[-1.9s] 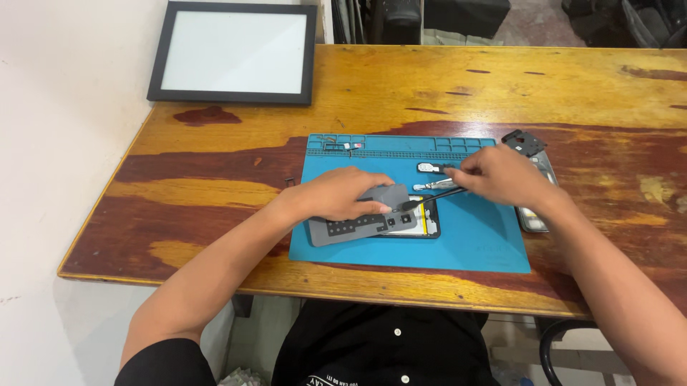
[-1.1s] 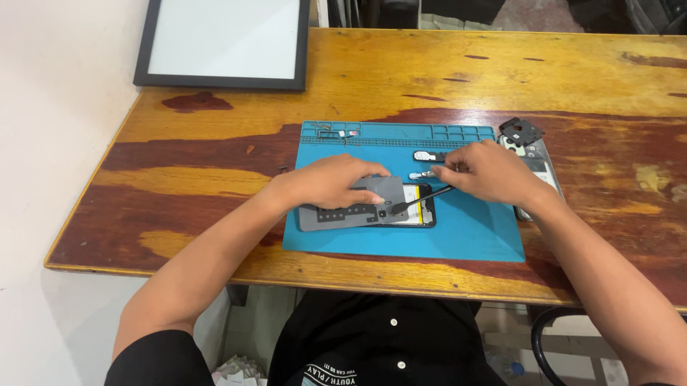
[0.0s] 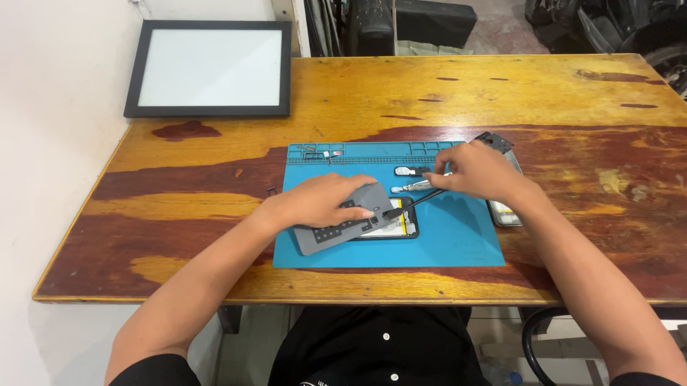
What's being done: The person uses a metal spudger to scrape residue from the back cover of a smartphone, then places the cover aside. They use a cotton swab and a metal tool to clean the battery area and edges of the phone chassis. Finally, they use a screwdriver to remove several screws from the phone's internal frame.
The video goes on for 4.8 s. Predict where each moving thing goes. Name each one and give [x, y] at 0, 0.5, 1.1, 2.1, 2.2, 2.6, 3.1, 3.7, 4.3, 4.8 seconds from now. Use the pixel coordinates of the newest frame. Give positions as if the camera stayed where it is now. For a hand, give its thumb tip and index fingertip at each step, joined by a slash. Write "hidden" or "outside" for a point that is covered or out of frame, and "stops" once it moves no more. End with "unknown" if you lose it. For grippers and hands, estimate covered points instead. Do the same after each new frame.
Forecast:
black phone back cover: [343, 221] [341, 222] [340, 220] [339, 221] [338, 221] [340, 198] [323, 155] [282, 159] stops
black cleaning brush: [428, 197] [437, 195] [427, 196] [423, 178] [422, 178] [443, 151] [422, 163] stops
silver precision screwdriver: [421, 186] [421, 186] [421, 186] [421, 186] [421, 186] [421, 186] [421, 186] [424, 189] [439, 157] [433, 170]
left hand: [370, 217]/[376, 182] [367, 220]/[378, 185] [370, 219]/[379, 184] [371, 221]/[377, 186] [371, 220]/[376, 185] [366, 195]/[365, 172] [315, 117]/[361, 130] [281, 139]/[277, 109] [343, 245]/[342, 186] [347, 248]/[360, 196]
right hand: [428, 180]/[439, 179] [435, 177]/[447, 170] [434, 176]/[445, 174] [428, 157]/[444, 164] [428, 159]/[443, 170] [450, 128]/[469, 151] [437, 170]/[453, 172] [434, 195]/[437, 184] [431, 158]/[438, 152] [429, 180]/[428, 171]

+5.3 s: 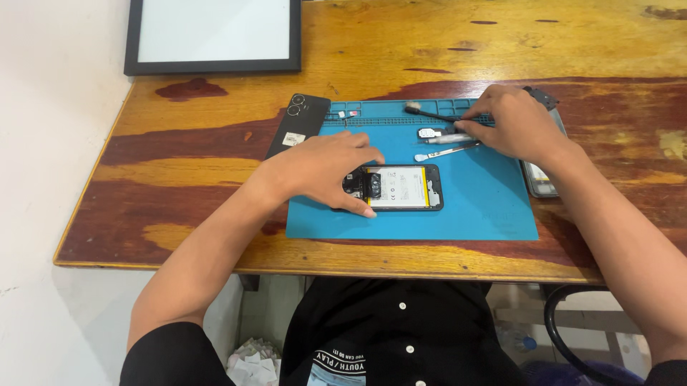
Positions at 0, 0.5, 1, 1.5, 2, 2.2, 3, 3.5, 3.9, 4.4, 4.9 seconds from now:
black cleaning brush: [453, 119] [449, 127] [416, 153] [421, 154] [427, 152] [443, 150] [485, 154] [486, 170] [431, 179] [407, 191] [405, 177]
left hand: [368, 218]/[379, 163] [342, 141]/[329, 126] [367, 170]/[379, 147] [362, 180]/[362, 164] [377, 177]/[374, 161] [397, 174]/[392, 159] [380, 225]/[405, 166] [337, 219]/[378, 161] [330, 207]/[378, 161] [348, 183]/[369, 160] [349, 179]/[360, 160]
right hand: [462, 127]/[468, 120] [464, 135]/[451, 123] [433, 167]/[412, 153] [447, 156]/[431, 147] [455, 158]/[444, 150] [473, 152]/[463, 143] [512, 156]/[498, 150] [508, 165]/[493, 159] [460, 183]/[446, 175] [439, 191]/[421, 185] [421, 184]/[417, 180]

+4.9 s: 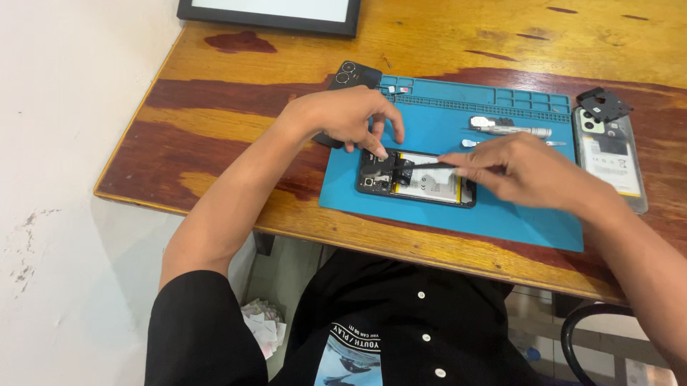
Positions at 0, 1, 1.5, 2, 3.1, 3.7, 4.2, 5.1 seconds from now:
black cleaning brush: [442, 165] [435, 170] [435, 176] [435, 177] [441, 153] [539, 103] [520, 107] [485, 117]
left hand: [382, 159]/[396, 142] [399, 135]/[389, 133] [400, 135]/[389, 133] [400, 138]/[389, 133] [397, 140]/[386, 133] [409, 141]/[392, 126] [423, 223]/[462, 164] [421, 220]/[457, 166]
right hand: [456, 176]/[452, 171] [465, 181]/[457, 178] [459, 189]/[444, 177] [459, 188]/[448, 175] [458, 170]/[446, 155] [539, 111]/[537, 96] [520, 129]/[526, 93] [498, 149]/[498, 138]

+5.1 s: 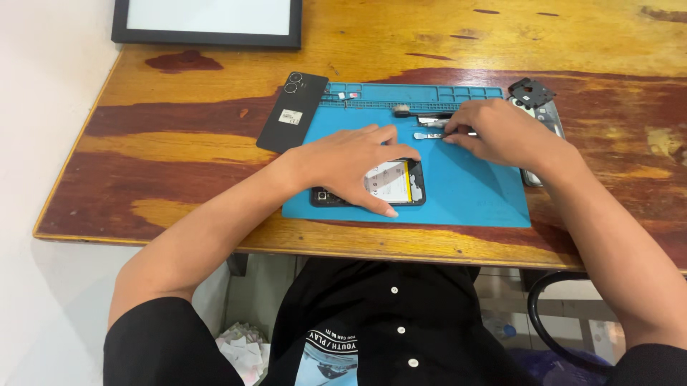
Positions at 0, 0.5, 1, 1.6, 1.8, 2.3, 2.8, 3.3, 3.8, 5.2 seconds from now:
flat metal spudger: [451, 136] [453, 147] [450, 108] [438, 116] [436, 119] [436, 116] [435, 116] [432, 126] [433, 120] [435, 118]
left hand: [389, 218]/[415, 162] [401, 217]/[421, 159] [403, 217]/[418, 159] [390, 217]/[420, 165] [390, 215]/[422, 166] [389, 215]/[419, 167] [388, 217]/[411, 157] [384, 219]/[407, 161] [382, 219]/[404, 163] [383, 218]/[411, 179]
right hand: [451, 142]/[450, 132] [463, 156]/[455, 138] [458, 107]/[464, 103] [443, 116]/[447, 93] [441, 118]/[443, 95] [440, 115]/[445, 94] [435, 114]/[438, 93] [429, 126]/[431, 106] [426, 125]/[430, 103] [432, 120]/[436, 99]

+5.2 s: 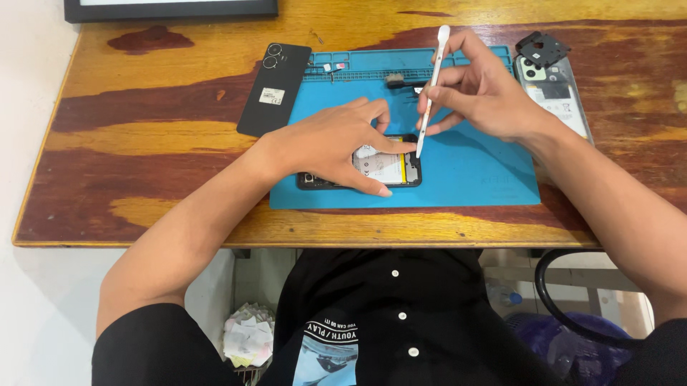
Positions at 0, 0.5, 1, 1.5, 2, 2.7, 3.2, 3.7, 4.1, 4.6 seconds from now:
open phone chassis with battery: [360, 163] [360, 163] [360, 163] [359, 162] [362, 164] [367, 179] [363, 178] [359, 154] [354, 148] [334, 160]
flat metal spudger: [432, 91] [434, 88] [430, 98] [430, 94] [466, 109] [453, 109] [448, 104] [450, 80] [434, 111] [434, 134]
left hand: [382, 198]/[410, 155] [383, 201]/[413, 155] [384, 199]/[412, 154] [382, 200]/[409, 155] [384, 200]/[414, 149] [392, 211]/[405, 138] [392, 210]/[358, 145] [400, 153]/[395, 131] [390, 141]/[397, 121] [369, 166]/[361, 149]
right hand: [431, 89]/[434, 65] [432, 87]/[438, 60] [430, 98]/[434, 72] [429, 95]/[433, 67] [457, 129]/[432, 118] [451, 94]/[460, 88] [446, 91]/[462, 84] [450, 81]/[432, 68] [436, 117]/[429, 107] [405, 139]/[403, 134]

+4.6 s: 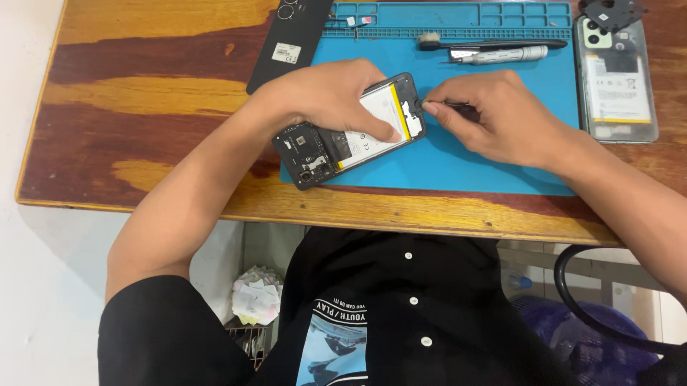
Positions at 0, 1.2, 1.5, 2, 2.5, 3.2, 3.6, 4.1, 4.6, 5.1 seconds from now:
open phone chassis with battery: [350, 131] [355, 138] [356, 139] [354, 140] [348, 138] [346, 157] stops
flat metal spudger: [464, 108] [482, 110] [483, 114] [472, 118] [494, 47] [467, 56] [460, 56] [460, 58] [453, 67] [450, 68]
left hand: [387, 140]/[380, 120] [399, 147]/[369, 102] [401, 149]/[369, 103] [402, 150]/[365, 109] [393, 160]/[376, 105] [399, 175]/[370, 141] [399, 174]/[371, 141] [399, 176]/[365, 135] [399, 176]/[368, 134] [399, 179]/[379, 134]
right hand: [431, 112]/[428, 105] [434, 116]/[435, 106] [434, 119]/[433, 111] [427, 114]/[426, 109] [498, 27]/[492, 35] [442, 92]/[437, 91] [438, 96]/[435, 94] [435, 102]/[430, 102] [428, 113]/[426, 112] [427, 112]/[424, 110]

